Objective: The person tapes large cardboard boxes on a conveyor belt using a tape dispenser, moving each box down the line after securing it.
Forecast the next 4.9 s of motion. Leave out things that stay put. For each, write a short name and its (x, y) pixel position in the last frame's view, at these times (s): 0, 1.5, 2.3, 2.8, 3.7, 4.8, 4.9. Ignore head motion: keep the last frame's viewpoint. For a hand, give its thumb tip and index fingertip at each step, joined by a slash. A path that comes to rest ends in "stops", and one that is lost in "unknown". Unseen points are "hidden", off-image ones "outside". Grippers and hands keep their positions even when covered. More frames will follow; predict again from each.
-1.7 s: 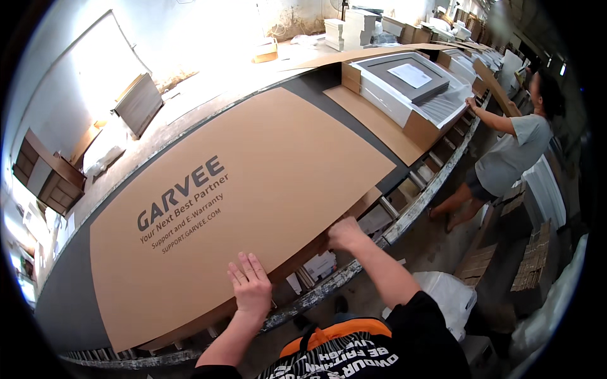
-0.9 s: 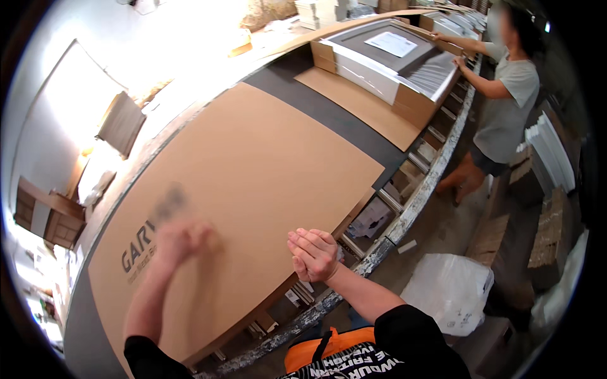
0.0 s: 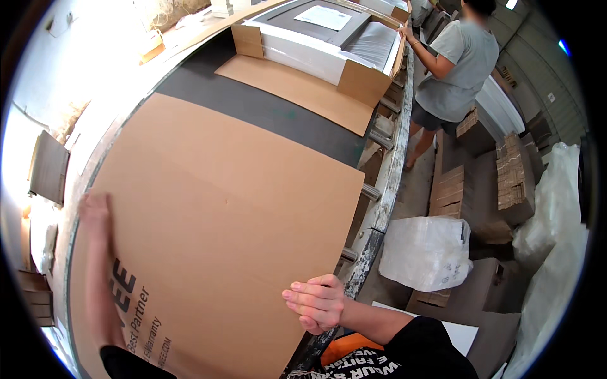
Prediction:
large GARVEE cardboard box: (209, 242) (175, 300) stops
orange and blue tape dispenser: hidden (296, 275) (350, 329) (325, 339) (342, 331) (330, 302) (305, 309)
left hand: (104, 201)/(98, 196) (287, 322)/(272, 292) (300, 345)/(274, 334) (287, 341)/(270, 333) (274, 337)/(248, 320) (276, 334)/(247, 315) (275, 337)/(242, 319)
right hand: (302, 314)/(293, 302) (286, 280)/(284, 256) (370, 324)/(332, 319) (337, 334)/(307, 332) (362, 318)/(333, 327) (314, 325)/(311, 314) (317, 327)/(306, 312)

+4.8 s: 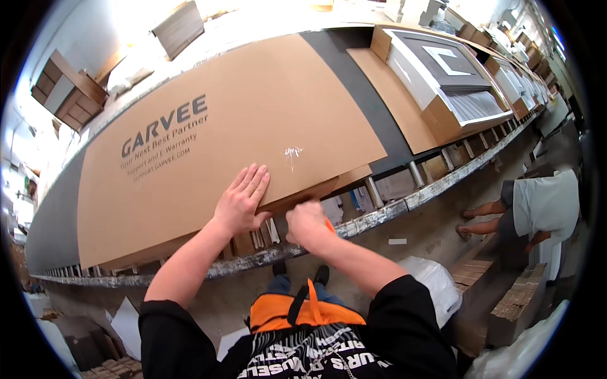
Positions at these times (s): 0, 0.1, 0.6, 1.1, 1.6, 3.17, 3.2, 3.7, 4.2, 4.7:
orange and blue tape dispenser: (321, 226) (299, 219) (338, 274) (222, 193) (254, 236) (198, 292) (193, 295) (144, 267) (153, 284) (154, 291)
left hand: (268, 212)/(268, 174) (264, 215)/(262, 176) (182, 249)/(174, 213) (190, 248)/(187, 222) (182, 251)/(180, 226) (126, 269)/(111, 248) (124, 270)/(108, 249) (127, 269)/(112, 250) (117, 266)/(108, 250) (120, 286)/(125, 285)
right hand: (296, 233)/(300, 225) (294, 241)/(297, 225) (328, 283)/(336, 262) (186, 187)/(191, 173) (223, 263)/(232, 257) (167, 296)/(173, 288) (163, 300)/(170, 292) (114, 276)/(122, 269) (139, 302)/(125, 287) (141, 307)/(117, 303)

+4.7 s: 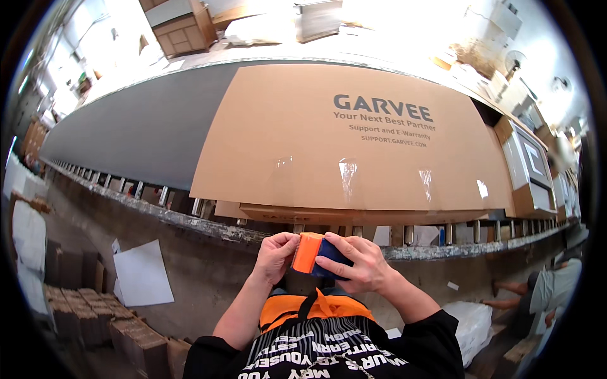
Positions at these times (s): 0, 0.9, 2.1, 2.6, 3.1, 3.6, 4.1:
large GARVEE cardboard box: (356, 135) (356, 135) (356, 135) (356, 135) (356, 135) (331, 142) (342, 144)
orange and blue tape dispenser: (318, 256) (350, 213) (499, 212) (470, 225) (501, 206) (462, 179) (462, 179)
left hand: (294, 237)/(300, 237) (241, 200)/(224, 194) (416, 220)/(415, 185) (454, 209)/(461, 187) (437, 220)/(447, 182) unknown
right hand: (338, 270)/(318, 260) (374, 230)/(352, 221) (495, 225)/(489, 219) (467, 233)/(462, 222) (493, 214)/(490, 196) (475, 209)/(477, 211) (481, 214)/(475, 208)

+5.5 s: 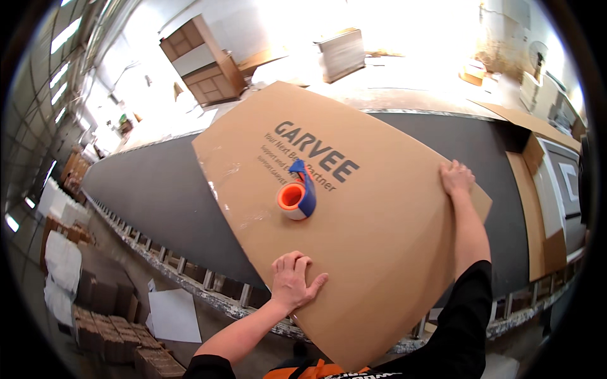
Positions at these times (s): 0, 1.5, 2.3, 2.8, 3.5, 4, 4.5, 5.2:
large GARVEE cardboard box: (332, 208) (293, 225) (282, 220) (274, 223) stops
orange and blue tape dispenser: (298, 192) (298, 192) (298, 192) (280, 251) (288, 334) (293, 374) (235, 359) (215, 327)
left hand: (325, 277)/(309, 263) (232, 320)/(223, 303) (309, 339)/(318, 319) (307, 338)/(322, 318) (290, 342)/(302, 322) (297, 345)/(331, 313) (202, 313)/(204, 288) (204, 307)/(192, 278)
right hand: (444, 164)/(458, 161) (377, 363)/(393, 353) (255, 294)/(287, 282) (264, 260)/(264, 242) (319, 364)/(326, 359) outside/(299, 370) (228, 361)/(239, 358) (203, 336)/(210, 334)

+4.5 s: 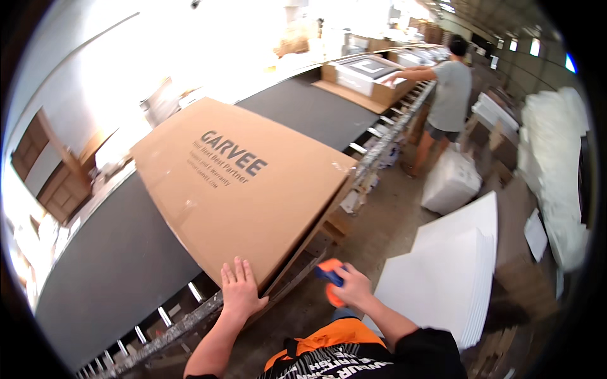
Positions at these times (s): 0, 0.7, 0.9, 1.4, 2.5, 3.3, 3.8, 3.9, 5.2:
orange and blue tape dispenser: (333, 281) (289, 284) (301, 288) (378, 198) (343, 204) (217, 352) (239, 346) (275, 335) (368, 274)
left hand: (265, 298)/(243, 262) (258, 293)/(227, 262) (254, 297)/(223, 266) (281, 279)/(254, 249) (337, 196)/(334, 195) (245, 306)/(250, 299) (226, 311)/(254, 287) (227, 315)/(254, 285) (318, 228)/(336, 207)
right hand: (334, 286)/(332, 270) (296, 298)/(295, 291) (288, 306)/(284, 301) (375, 212)/(367, 200) (339, 225)/(337, 212) (219, 355)/(231, 331) (238, 344)/(239, 326) (274, 332)/(279, 309) (349, 287)/(356, 274)

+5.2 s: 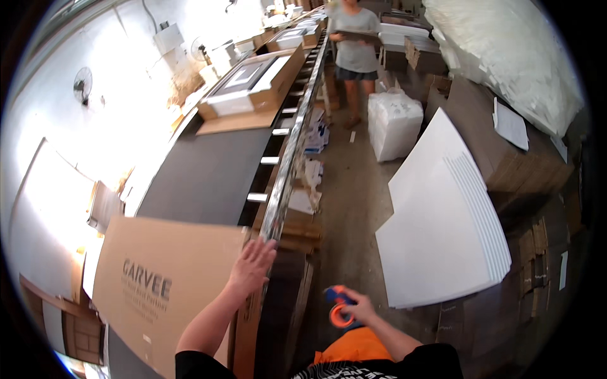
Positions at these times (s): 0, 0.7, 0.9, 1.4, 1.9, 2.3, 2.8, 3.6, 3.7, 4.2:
large GARVEE cardboard box: (166, 289) (166, 289) (166, 289) (165, 295) (162, 332) (164, 336) (164, 345) (155, 357) (158, 354) (148, 362)
orange and blue tape dispenser: (341, 307) (265, 231) (297, 269) (284, 249) outside outside hidden hidden hidden hidden
left hand: (268, 278)/(271, 249) (271, 246)/(239, 229) (269, 251)/(251, 233) (270, 238)/(263, 251) outside outside outside outside outside outside
right hand: (341, 310)/(343, 291) (268, 247)/(251, 254) (300, 277)/(281, 284) (320, 268)/(295, 261) (321, 319)/(297, 303) (194, 334)/(186, 323) (187, 252)/(199, 239) (244, 270)/(247, 270) (246, 347)/(252, 349) outside/(225, 369)

